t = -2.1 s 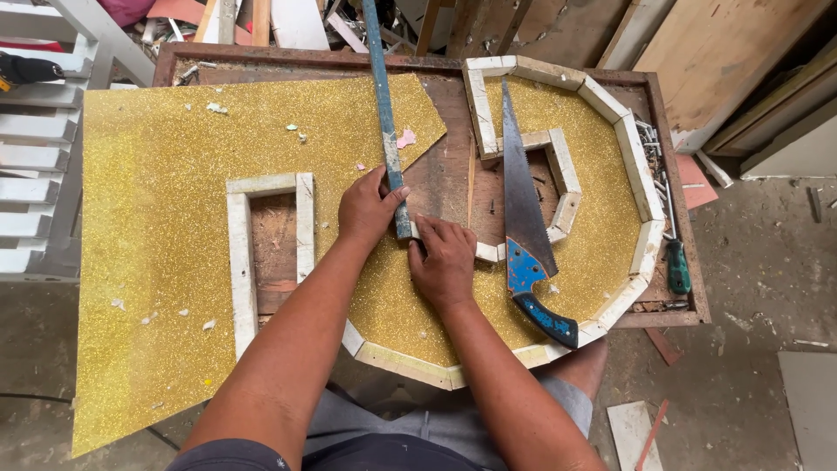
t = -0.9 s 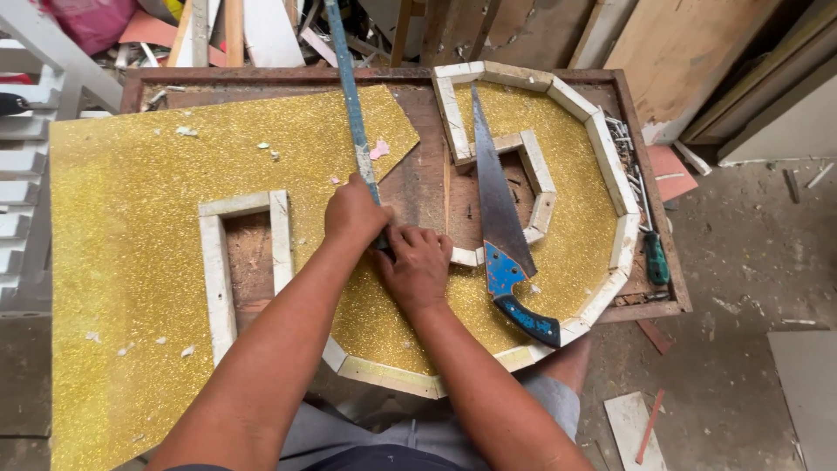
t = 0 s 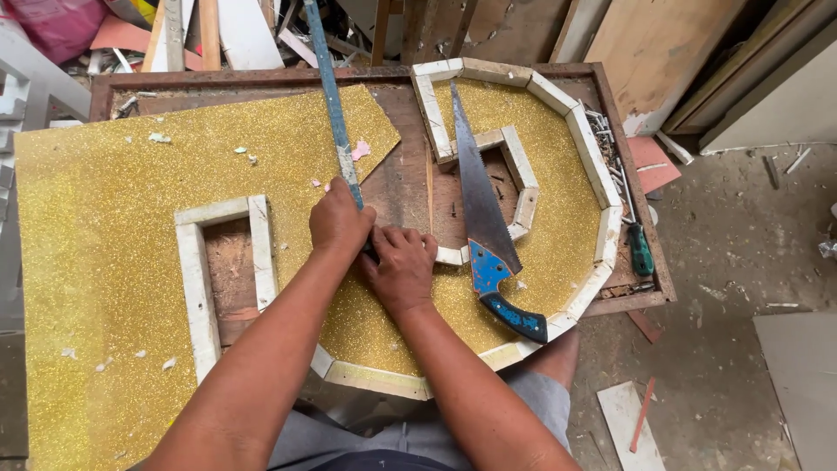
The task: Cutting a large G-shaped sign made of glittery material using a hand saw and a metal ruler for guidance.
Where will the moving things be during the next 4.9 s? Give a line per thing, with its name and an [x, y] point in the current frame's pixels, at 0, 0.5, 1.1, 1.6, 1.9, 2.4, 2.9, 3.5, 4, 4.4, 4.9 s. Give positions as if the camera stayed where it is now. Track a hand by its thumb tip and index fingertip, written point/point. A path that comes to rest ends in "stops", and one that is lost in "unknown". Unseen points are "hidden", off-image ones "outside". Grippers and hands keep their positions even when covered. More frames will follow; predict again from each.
left hand: [367, 211]/[346, 198] [371, 211]/[349, 198] [367, 216]/[349, 207] [370, 215]/[345, 199] [370, 215]/[345, 198] [368, 213]/[343, 197] [371, 214]/[346, 198] [372, 217]/[346, 206] [355, 228]/[349, 215] [364, 239]/[349, 213] [372, 245]/[350, 209]
right hand: [361, 258]/[372, 229] [359, 255]/[372, 229] [359, 257]/[376, 226] [361, 255]/[373, 239] [362, 255]/[372, 237] [361, 256]/[372, 239] [362, 257]/[372, 237] [369, 257]/[375, 225] [381, 253]/[374, 232] stops

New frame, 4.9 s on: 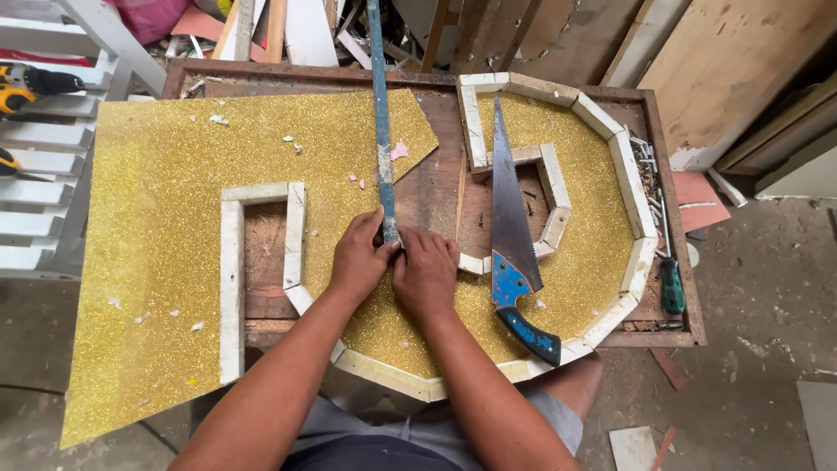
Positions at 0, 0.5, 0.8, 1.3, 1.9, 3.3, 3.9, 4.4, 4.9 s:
hand saw with blue and black handle: [511, 241] [511, 241] [511, 241] [511, 241] [511, 241] [511, 241] [511, 241] [511, 237] [540, 231]
left hand: [396, 244]/[380, 207] [396, 250]/[390, 213] [387, 262]/[390, 213] [395, 252]/[389, 214] [394, 249]/[389, 212] [391, 244]/[376, 220] [395, 244]/[383, 244] [390, 244]/[369, 210] [387, 249]/[383, 190]
right hand: [400, 253]/[400, 231] [404, 254]/[402, 227] [416, 257]/[412, 222] [414, 257]/[411, 221] [415, 257]/[411, 220] [414, 258]/[410, 220] [411, 259]/[409, 221] [489, 324]/[516, 279] [554, 304]/[562, 279]

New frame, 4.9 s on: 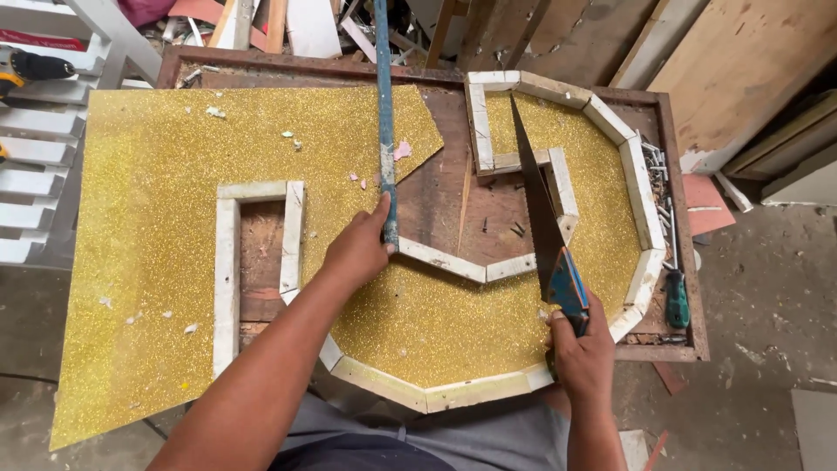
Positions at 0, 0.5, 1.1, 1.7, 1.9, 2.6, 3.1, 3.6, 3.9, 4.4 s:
right hand: [559, 315]/[568, 289] [545, 314]/[564, 288] [546, 310]/[564, 289] [552, 299]/[563, 285] stops

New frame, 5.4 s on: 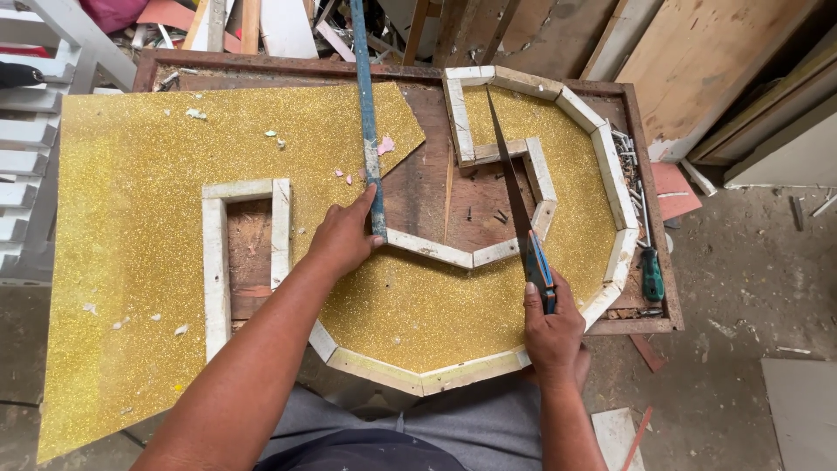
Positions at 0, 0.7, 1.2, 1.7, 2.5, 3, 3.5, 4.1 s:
hand saw with blue and black handle: [522, 224] [522, 223] [522, 224] [519, 224] [509, 229] [511, 240] stops
right hand: [531, 285]/[542, 271] [530, 281]/[543, 267] [529, 284]/[541, 270] [524, 295]/[539, 271] [487, 245]/[489, 224] [354, 135]/[373, 122] stops

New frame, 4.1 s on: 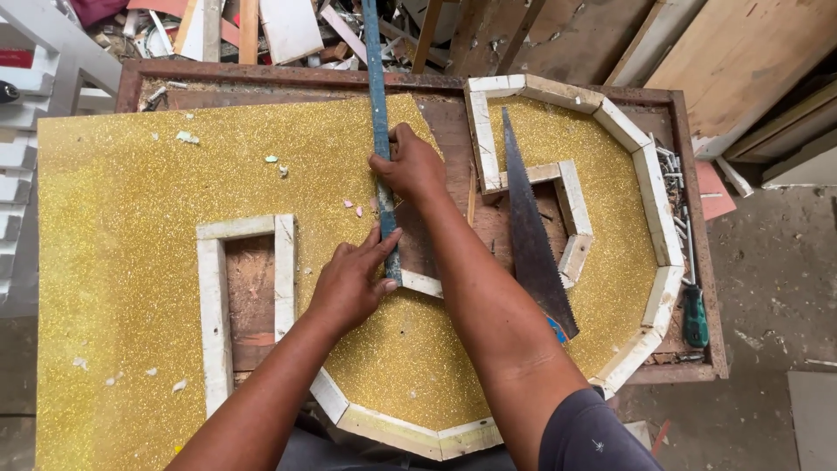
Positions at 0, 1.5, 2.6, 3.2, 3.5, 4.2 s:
left hand: [396, 283]/[398, 232] [392, 284]/[376, 223] stops
right hand: [368, 160]/[387, 147] [369, 156]/[390, 142] [465, 219]/[462, 205] [495, 342]/[525, 299] stops

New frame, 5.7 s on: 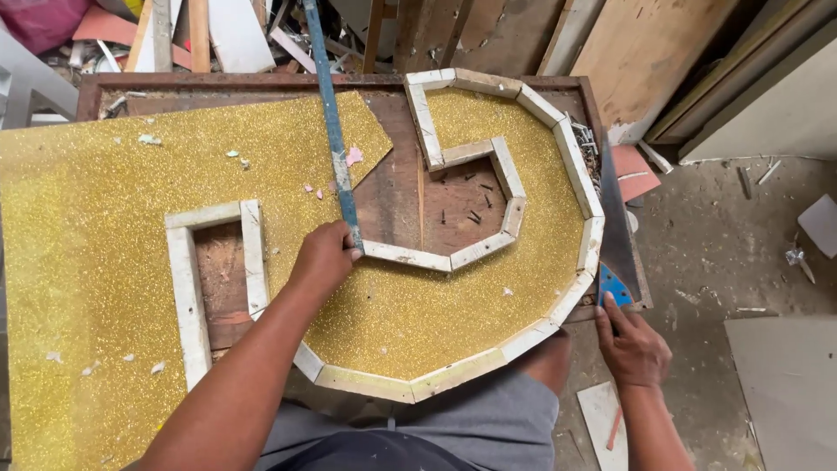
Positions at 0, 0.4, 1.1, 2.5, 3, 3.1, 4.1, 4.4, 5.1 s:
hand saw with blue and black handle: [617, 255] [616, 254] [627, 344] [627, 344] [627, 344] [627, 344] [627, 344] hidden hidden
long blue-painted straightedge strip: [332, 126] [332, 127] [327, 117] [330, 103] [327, 91] [326, 103] outside outside outside
gold glitter G-shaped sign with white wooden edging: [305, 246] [305, 246] [305, 246] [307, 260] [307, 262] [312, 268] [304, 276] [306, 276] [356, 223]
left hand: [358, 258]/[351, 256] [340, 257]/[355, 244] [346, 262]/[367, 235] [381, 275]/[367, 253] [362, 228]/[343, 224] [341, 218]/[337, 216] [148, 427]/[144, 459] [120, 434]/[109, 464] [119, 288]/[105, 323]
right hand: [601, 309]/[609, 293] [603, 309]/[610, 297] [480, 378]/[477, 361] [588, 196]/[603, 197] [597, 206]/[613, 217] [598, 221]/[613, 233] [595, 239]/[607, 258] [605, 251]/[611, 262] [668, 319]/[665, 333]

